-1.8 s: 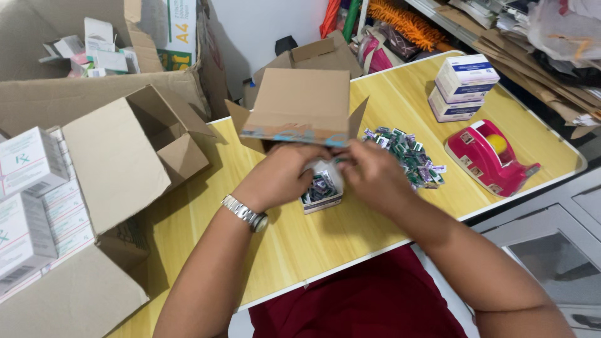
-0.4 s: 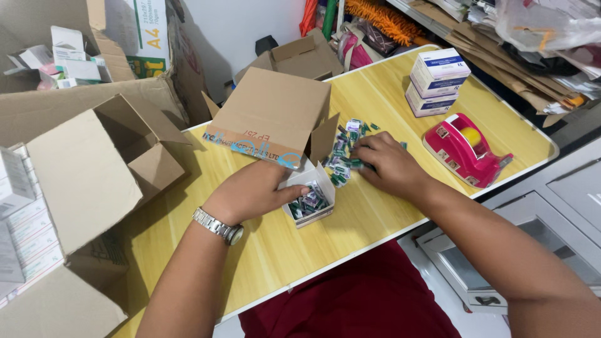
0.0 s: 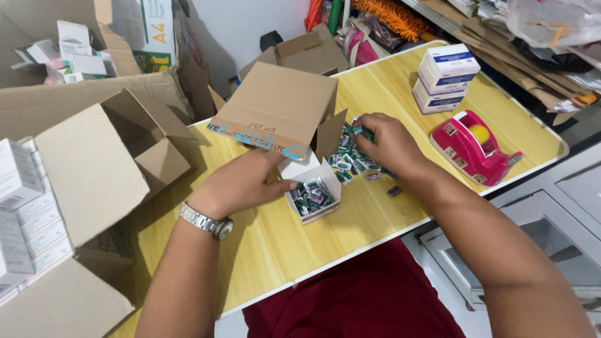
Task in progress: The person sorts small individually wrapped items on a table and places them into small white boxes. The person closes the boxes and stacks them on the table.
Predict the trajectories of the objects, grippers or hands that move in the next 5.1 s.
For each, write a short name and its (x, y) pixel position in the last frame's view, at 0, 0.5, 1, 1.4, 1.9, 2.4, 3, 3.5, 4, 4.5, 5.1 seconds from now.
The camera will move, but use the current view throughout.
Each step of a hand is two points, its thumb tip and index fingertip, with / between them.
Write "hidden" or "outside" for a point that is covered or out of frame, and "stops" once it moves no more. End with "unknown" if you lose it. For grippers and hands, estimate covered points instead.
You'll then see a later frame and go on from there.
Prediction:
brown cardboard box with blue tape: (278, 109) (278, 109) (278, 109) (280, 111) (234, 102) (240, 105) stops
small open white and purple box: (313, 192) (313, 192) (310, 188) (306, 185) (306, 185) (306, 185) (308, 184) (293, 183) (292, 184) (294, 185) (302, 183)
bunch of small green and purple wrapped items: (358, 143) (356, 140) (363, 141) (363, 143) (363, 143) (364, 143) (322, 149) (293, 184) (291, 182) (355, 160) (355, 160)
left hand: (294, 190)/(289, 164) (310, 221)/(309, 172) (290, 181)/(283, 165) (243, 155)/(248, 109) (215, 123)/(216, 94) (246, 158)/(234, 118) (309, 205)/(266, 181) (302, 221)/(269, 181) (298, 220)/(269, 184) (296, 218)/(265, 184) (289, 214)/(264, 181)
right hand: (358, 141)/(356, 129) (349, 140)/(350, 138) (352, 144)/(351, 141) (353, 146)/(355, 141) (354, 145)/(359, 134) (356, 145)/(361, 135) (312, 157)/(310, 151) (291, 183)/(297, 176) (285, 184)/(289, 169) (289, 177)/(281, 148) (362, 205)/(370, 140)

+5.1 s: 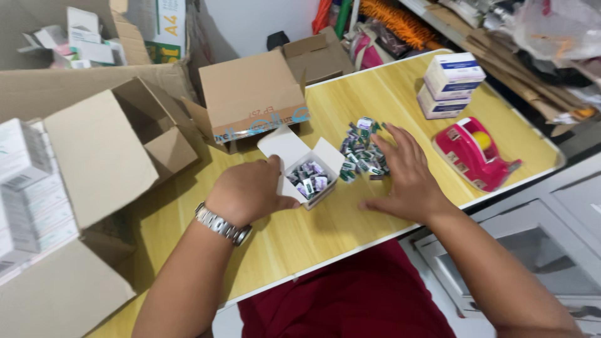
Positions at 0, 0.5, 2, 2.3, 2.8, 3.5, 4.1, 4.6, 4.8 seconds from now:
small open white and purple box: (308, 177) (320, 179) (287, 176) (287, 176) (287, 176) (287, 176) (316, 164) (324, 137) (323, 139)
bunch of small green and purple wrapped items: (362, 152) (364, 151) (367, 135) (358, 120) (342, 127) (335, 144) (352, 155) (337, 173) (337, 173)
left hand: (295, 207)/(271, 173) (326, 211)/(335, 151) (364, 220)/(360, 195) (364, 220)/(358, 199) (336, 205)/(336, 200) (344, 214)/(344, 208) (304, 187)/(300, 140) (329, 178)/(327, 134) (328, 187)/(324, 139)
right hand: (366, 203)/(377, 139) (361, 180)/(364, 119) (352, 131)/(360, 129) (347, 113)/(349, 119) (329, 121)/(337, 119) (332, 143)/(338, 136) (346, 140)/(344, 133) (335, 164)/(331, 116) (340, 164)/(333, 120)

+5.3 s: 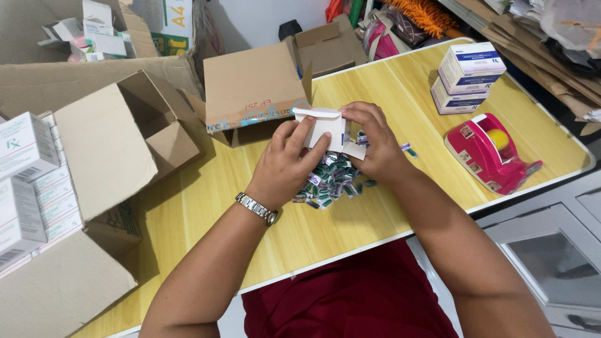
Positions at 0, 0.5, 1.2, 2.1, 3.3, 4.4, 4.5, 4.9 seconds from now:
small open white and purple box: (325, 132) (311, 124) (254, 180) (264, 189) (236, 178) (241, 164) (239, 158) (241, 155)
bunch of small green and purple wrapped items: (331, 179) (331, 179) (331, 179) (331, 179) (331, 179) (331, 179) (300, 183) (275, 164)
folded white paper leaflet: hidden (319, 174) (309, 171) (252, 182) (235, 177) hidden hidden hidden
left hand: (310, 155)/(329, 137) (296, 141)/(314, 117) (223, 171)/(235, 164) (233, 174)/(229, 158) (220, 167)/(218, 158) (256, 171)/(252, 166) (267, 176)/(265, 174) (260, 170)/(262, 168)
right hand: (344, 149)/(343, 113) (334, 171)/(342, 106) (320, 176)/(306, 149) (259, 172)/(253, 170) (252, 190)/(258, 185) (300, 182)/(293, 177) (296, 172)/(289, 168) (298, 146)/(285, 148)

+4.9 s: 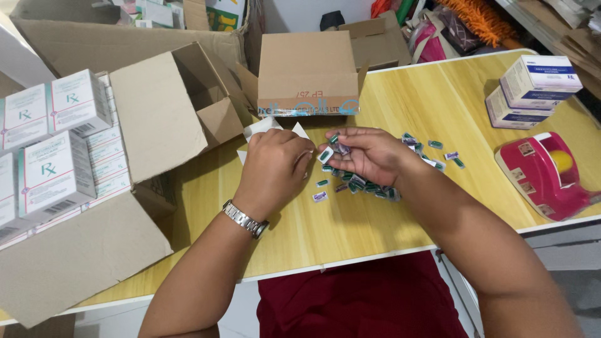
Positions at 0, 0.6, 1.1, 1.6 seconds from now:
small open white and purple box: (289, 137) (292, 136) (294, 160) (281, 166)
bunch of small green and purple wrapped items: (336, 150) (338, 152) (331, 159) (269, 143)
left hand: (308, 155)/(310, 153) (309, 157)/(308, 151) (291, 140)/(288, 135) (261, 141)/(265, 119)
right hand: (344, 136)/(329, 137) (342, 138)/(327, 129) (349, 140)/(321, 136) (277, 145)/(265, 133)

